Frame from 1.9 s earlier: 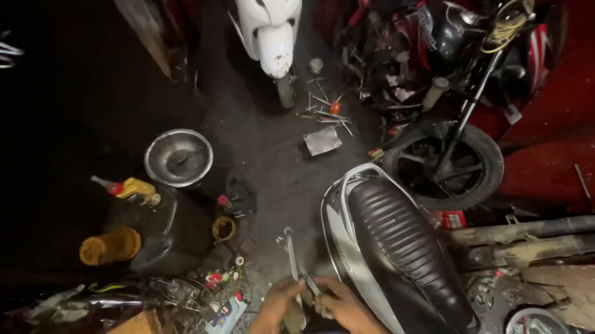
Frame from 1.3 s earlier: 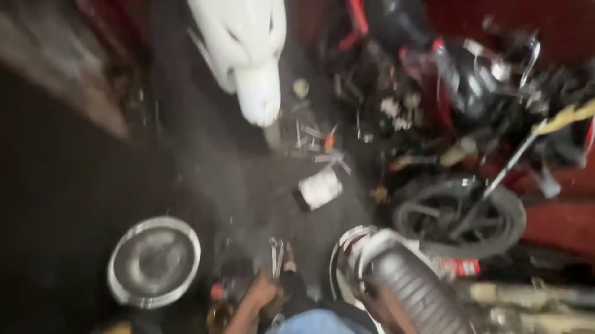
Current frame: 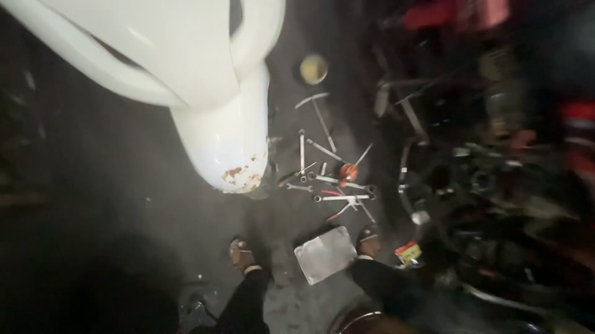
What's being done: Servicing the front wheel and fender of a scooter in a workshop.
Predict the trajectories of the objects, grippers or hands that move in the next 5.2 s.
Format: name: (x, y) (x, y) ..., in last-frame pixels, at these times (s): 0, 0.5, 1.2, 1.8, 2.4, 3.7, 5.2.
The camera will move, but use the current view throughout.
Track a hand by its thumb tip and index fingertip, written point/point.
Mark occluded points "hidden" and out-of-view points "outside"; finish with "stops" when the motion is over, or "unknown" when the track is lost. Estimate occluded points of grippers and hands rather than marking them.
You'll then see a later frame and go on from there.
pair of ring spanners: (292, 297) (302, 219) (329, 211) stops
large ring spanner: (344, 198) (344, 198) (344, 198) (344, 198) (344, 198) (389, 213) hidden
scooter front wheel with white fender: (237, 172) (237, 172) (270, 220) (261, 202) (265, 177) stops
square metal box: (326, 254) (325, 281) hidden hidden hidden hidden hidden
right hand: (347, 325)/(340, 302) (316, 270)/(313, 265) (295, 253)/(291, 243) (317, 250)/(313, 240) (392, 221)/(387, 206) (368, 221)/(363, 209) (329, 149)/(330, 140)

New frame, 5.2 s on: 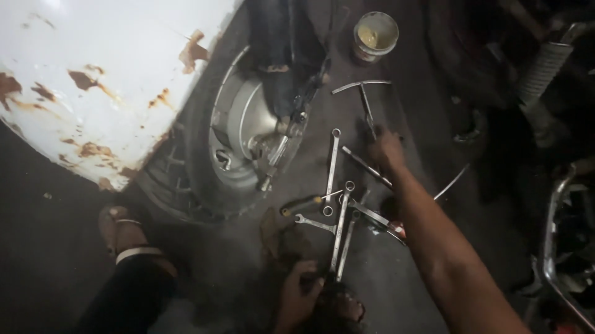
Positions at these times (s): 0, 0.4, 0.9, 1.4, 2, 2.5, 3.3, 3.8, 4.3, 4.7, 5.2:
T-handle socket wrench: (367, 109) (371, 116) (359, 153) (204, 237) (207, 234) (211, 237) (234, 293) (243, 287) (272, 253) (273, 219) (267, 212)
red-handled pliers: hidden (377, 142) (404, 253) (369, 256) (345, 149) (331, 151) (323, 121) (320, 121) (339, 152) (330, 155) (333, 151)
left hand: (319, 284)/(312, 270) (317, 270)/(310, 257) (281, 231)/(270, 208) (185, 286)/(185, 286) (188, 270)/(182, 259) (190, 270)/(186, 259) outside outside outside/(241, 324) (245, 303)/(247, 283) (230, 293)/(225, 272)
right hand: (370, 146)/(375, 134) (379, 150)/(384, 147) (400, 248)/(396, 228) (375, 242)/(366, 242) (367, 154)/(355, 142) (350, 159)/(337, 145) (351, 132)/(361, 135) (343, 126)/(339, 124) (350, 139)/(364, 158) (345, 139)/(364, 157) (342, 135)/(362, 154)

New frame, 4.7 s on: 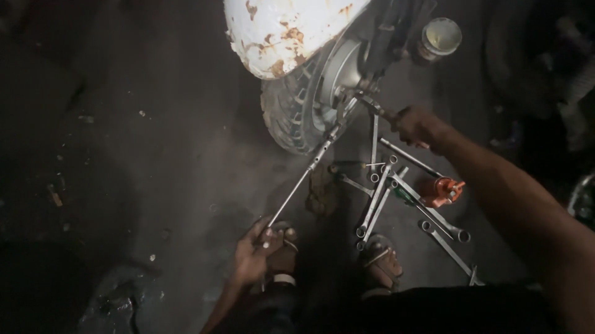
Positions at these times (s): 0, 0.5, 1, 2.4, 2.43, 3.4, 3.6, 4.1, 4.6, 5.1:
T-handle socket wrench: (297, 186) (296, 175) (293, 176) (286, 182) (287, 181) (287, 175) (288, 180) stops
left hand: (273, 233)/(276, 220) (265, 219)/(265, 201) (264, 216)/(263, 217) (245, 231)/(247, 219) (246, 239)/(246, 223) (247, 228)/(240, 214) (246, 227)/(249, 224) (241, 224)/(245, 214) stops

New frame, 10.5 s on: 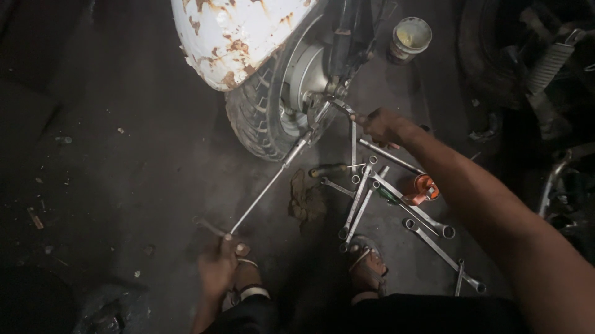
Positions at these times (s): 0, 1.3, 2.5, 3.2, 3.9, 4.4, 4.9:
T-handle socket wrench: (267, 188) (266, 190) (261, 218) (271, 220) (273, 195) stops
red-handled pliers: (351, 113) (348, 116) (361, 126) (350, 123) (349, 121) (349, 123) (352, 125)
left hand: (232, 238)/(234, 239) (222, 233)/(235, 241) (230, 257)/(241, 258) (245, 261)/(244, 263) (245, 243)/(246, 235) (242, 237)/(245, 236) (232, 247)/(235, 236)
right hand: (350, 115)/(367, 136) (349, 117)/(366, 141) (370, 144)/(363, 142) (353, 137)/(356, 139) (365, 144)/(368, 146) (362, 144)/(366, 145) (366, 150)/(369, 148)

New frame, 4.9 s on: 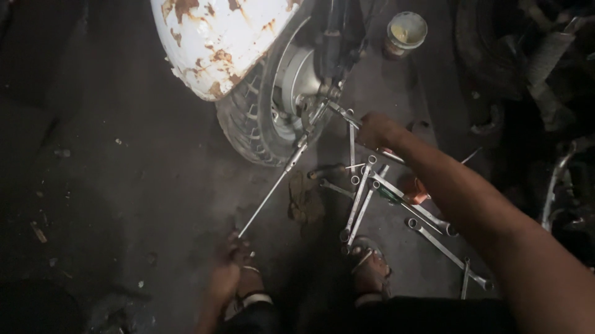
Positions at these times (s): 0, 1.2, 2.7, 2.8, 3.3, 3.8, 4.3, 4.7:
left hand: (234, 244)/(237, 234) (230, 245)/(237, 243) (238, 246)/(242, 252) (236, 247)/(238, 245) (233, 240)/(238, 239) (231, 239)/(236, 249) (229, 238)/(239, 241) (228, 246)/(235, 245)

